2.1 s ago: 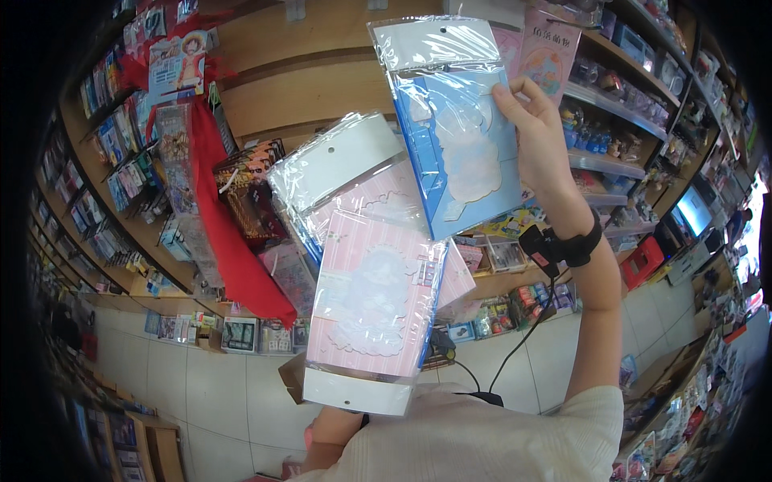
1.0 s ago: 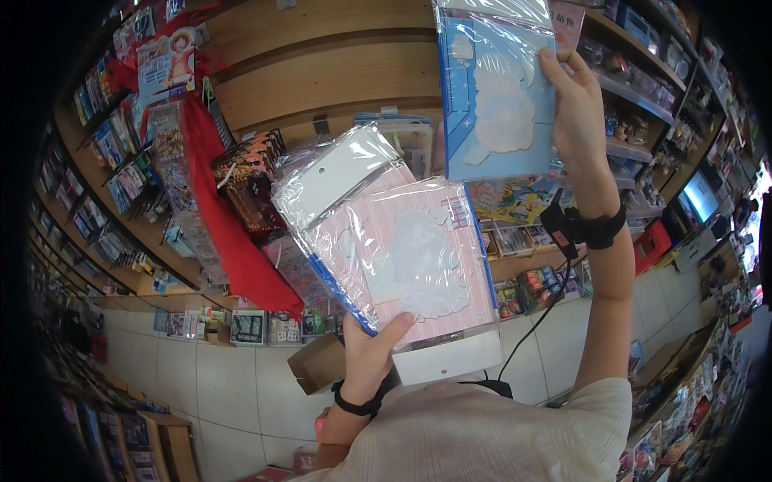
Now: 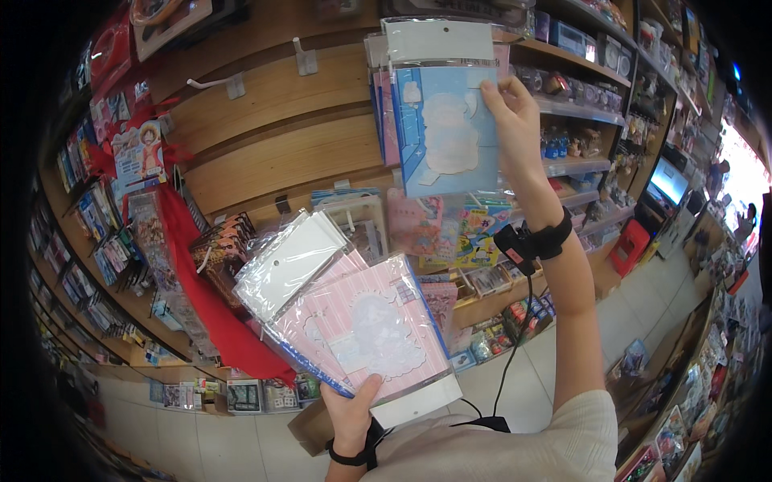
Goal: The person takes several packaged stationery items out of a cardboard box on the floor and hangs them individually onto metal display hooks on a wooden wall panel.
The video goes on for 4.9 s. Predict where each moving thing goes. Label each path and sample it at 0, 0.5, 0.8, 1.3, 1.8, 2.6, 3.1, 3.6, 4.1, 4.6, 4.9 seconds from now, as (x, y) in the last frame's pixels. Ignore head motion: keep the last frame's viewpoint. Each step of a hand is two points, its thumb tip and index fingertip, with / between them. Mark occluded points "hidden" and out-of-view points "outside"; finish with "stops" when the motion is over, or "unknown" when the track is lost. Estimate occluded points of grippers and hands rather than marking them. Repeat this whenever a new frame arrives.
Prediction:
stack of packaged stationery: (308, 295) (303, 295) (300, 296) (295, 299) (297, 298) (303, 285) (281, 289) (287, 283) (287, 289) stops
green girl pack with light blue back: (446, 111) (443, 112) (442, 110) (437, 109) (438, 110) (327, 212) (333, 185) (439, 103) (439, 108) (457, 115) (454, 119)
teal girl pack with pink striped back: (384, 340) (377, 339) (376, 340) (370, 342) (372, 341) (361, 300) (345, 318) (354, 323) (355, 329) stops
left hand: (377, 377)/(350, 356) (367, 380)/(336, 352) (368, 379)/(332, 354) (359, 381)/(328, 355) (363, 379)/(332, 351) (354, 328)/(338, 312) (338, 353)/(313, 332) (346, 362)/(319, 337) (346, 366)/(320, 339) stops
right hand: (487, 84)/(486, 96) (475, 78)/(473, 91) (475, 78)/(475, 87) (473, 75)/(472, 84) (472, 81)/(471, 82) (357, 212)/(334, 193) (349, 176)/(351, 140) (461, 96)/(480, 53) (461, 96)/(472, 55) (483, 83)/(479, 53) (478, 86)/(476, 54)

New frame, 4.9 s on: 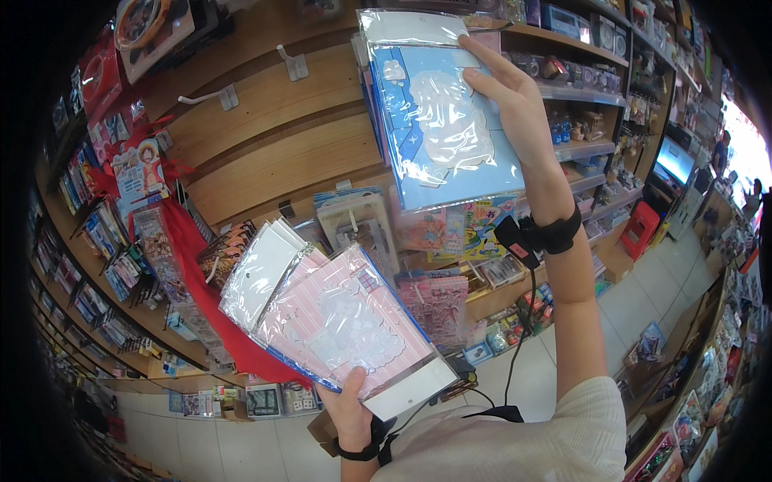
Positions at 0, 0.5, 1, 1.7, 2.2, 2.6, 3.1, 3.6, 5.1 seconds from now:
stack of packaged stationery: (292, 298) hidden hidden (290, 306) (287, 308) (285, 304) (279, 307) (295, 302) (362, 299)
green girl pack with light blue back: (440, 111) (437, 108) (432, 99) (428, 102) (403, 104) (391, 108) stops
teal girl pack with pink striped back: (364, 331) hidden hidden (362, 342) (360, 340) (364, 337) (362, 332) (369, 323) (410, 337)
right hand: (468, 75)/(465, 42) (459, 76)/(456, 42) (457, 73)/(439, 30) (439, 31)/(428, 15) (415, 56)/(426, 27) (393, 80)/(385, 53) (369, 108)/(360, 84) (379, 286)/(347, 246) (422, 293)/(427, 281)

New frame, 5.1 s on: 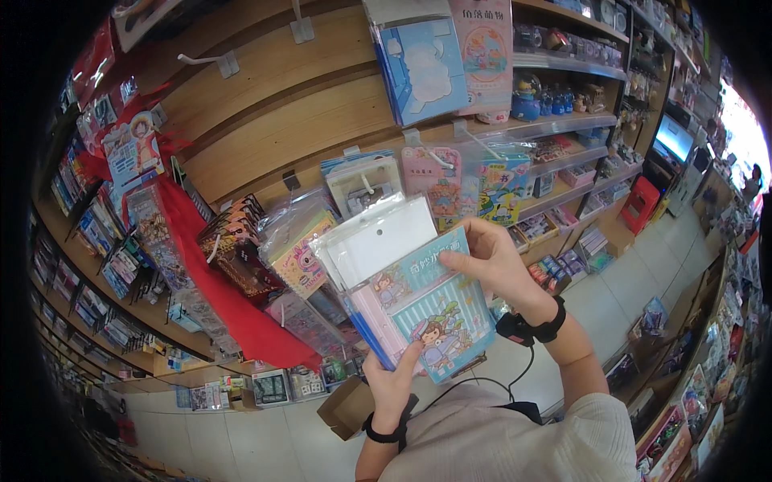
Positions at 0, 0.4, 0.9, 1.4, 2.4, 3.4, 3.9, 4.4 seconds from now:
stack of packaged stationery: (376, 271) (333, 263) (313, 283) (319, 278) (335, 268) (340, 288) (324, 322) (353, 308)
green girl pack with light blue back: (422, 58) (422, 58) (408, 57) (428, 59) (422, 58) (425, 53) (382, 255) (370, 312)
teal girl pack with pink striped back: (432, 307) (405, 290) (386, 307) (388, 303) (402, 300) (397, 315) (365, 265) (416, 252)
blue soccer girl pack: hidden hidden hidden hidden hidden hidden (395, 297) (459, 302)
left hand: (416, 343)/(406, 336) (394, 332)/(381, 324) (370, 351)/(355, 344) (374, 347)/(358, 339) (387, 340)/(377, 333) (397, 352)/(387, 344) (414, 363)/(394, 352) (416, 376)/(387, 360)
right hand: (444, 259)/(448, 246) (419, 109)/(460, 67) (429, 58)/(428, 53) (439, 51)/(432, 40) outside outside (399, 365)/(388, 352) (432, 370)/(426, 333)

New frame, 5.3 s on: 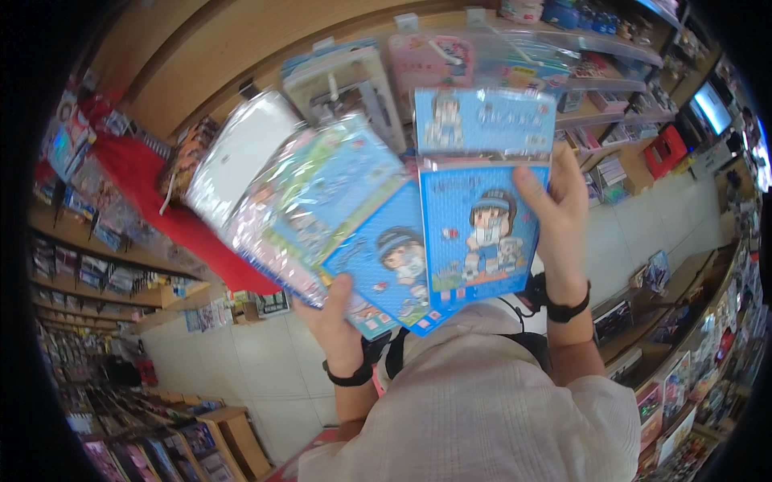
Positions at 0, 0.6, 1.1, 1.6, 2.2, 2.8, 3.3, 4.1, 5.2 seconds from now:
stack of packaged stationery: (283, 205) (253, 212) (258, 219) (256, 208) (240, 177) (280, 119) (247, 171) (235, 182) (239, 147)
green girl pack with light blue back: (302, 181) (276, 183) (291, 179) (267, 220) (282, 113) (338, 48) (377, 182) (370, 192) (391, 104)
teal girl pack with pink striped back: (368, 316) (355, 320) (318, 241) (290, 164) (264, 114) (272, 120) (279, 125) (266, 136) (326, 193)
blue soccer girl pack: (482, 199) outside outside outside outside outside outside hidden hidden
blue soccer girl pack: (380, 235) (361, 240) (364, 243) (360, 239) (371, 191) (408, 149) outside outside outside
left hand: (342, 277)/(309, 258) (320, 285)/(286, 263) (322, 280)/(290, 261) (319, 271)/(289, 251) (315, 236)/(287, 214) (338, 198)/(325, 177) (316, 233)/(299, 215) (300, 249)/(286, 227) (321, 206)/(307, 187)

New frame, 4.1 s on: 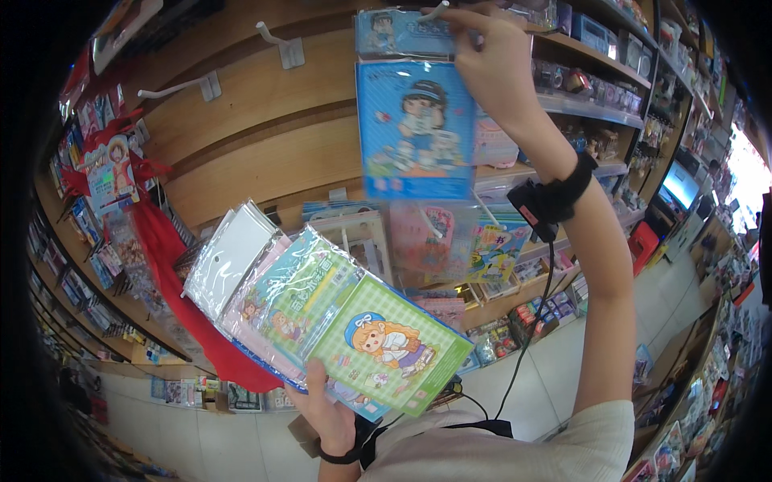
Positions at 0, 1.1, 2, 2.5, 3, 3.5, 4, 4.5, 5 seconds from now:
stack of packaged stationery: (259, 295) (270, 271) (267, 279) (263, 287) (265, 287) (264, 291) (268, 283) (306, 289) (319, 281)
green girl pack with light blue back: (368, 328) (400, 270) (435, 109) (440, 106) (449, 106) (409, 103) (373, 103) stops
teal girl pack with pink striped back: (289, 265) (337, 322) (347, 320) (346, 323) (346, 326) (343, 331) (351, 325) (392, 203) (448, 103)
blue soccer girl pack: (415, 108) (361, 107) (361, 107) (361, 107) (361, 107) (361, 107) hidden hidden hidden
left hand: (308, 362)/(294, 341) (331, 334)/(319, 316) (317, 352)/(305, 331) (312, 357)/(302, 337) (313, 358)/(304, 339) (309, 362)/(300, 343) (323, 354)/(312, 337) (325, 352)/(320, 331) (330, 352)/(323, 329)
right hand: (474, 34)/(442, 12) (403, 175)/(392, 149) (501, 8)/(501, 6) (507, 9)/(507, 5) (509, 4)/(499, 1) (411, 71)/(400, 43) (354, 180)/(351, 157) (415, 115)/(425, 88) (484, 18)/outside

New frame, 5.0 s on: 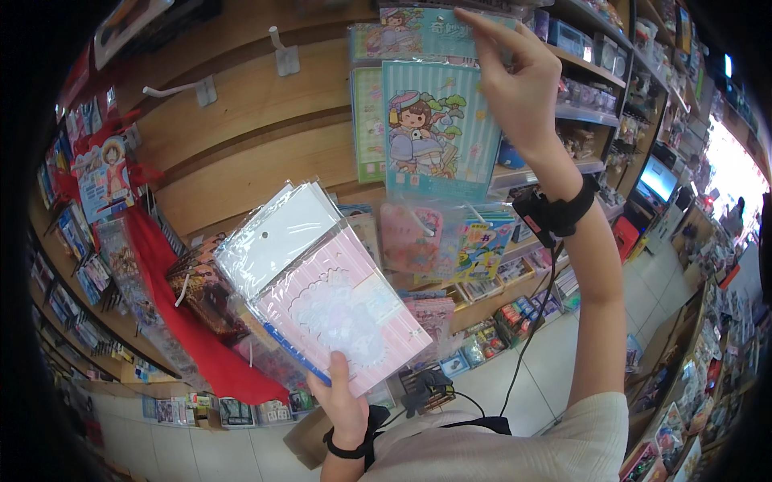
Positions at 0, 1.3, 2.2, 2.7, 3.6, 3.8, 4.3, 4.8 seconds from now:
stack of packaged stationery: (316, 287) (282, 286) (285, 292) (332, 297) (383, 311) (369, 300) (338, 317) (300, 347)
teal girl pack with pink striped back: (440, 111) (396, 124) stops
blue pack with pink striped back: (328, 295) (354, 297) (458, 227) (403, 312) (403, 318) hidden hidden hidden
green gingham girl pack: hidden hidden hidden hidden hidden (433, 283) (410, 306) (380, 332)
left hand: (332, 356)/(321, 334) (366, 357)/(349, 341) (322, 355)/(322, 335) (409, 359)/(388, 345) (386, 363)/(368, 336) (409, 370)/(386, 336) (332, 369)/(344, 339) (326, 385)/(345, 351)
right hand: (473, 33)/(462, 13) (365, 242)/(368, 202) (508, 134)/(517, 116) (349, 254)/(355, 243) (401, 381)/(418, 323) (404, 363)/(421, 315) (435, 319)/(433, 279) (413, 341)/(415, 294)

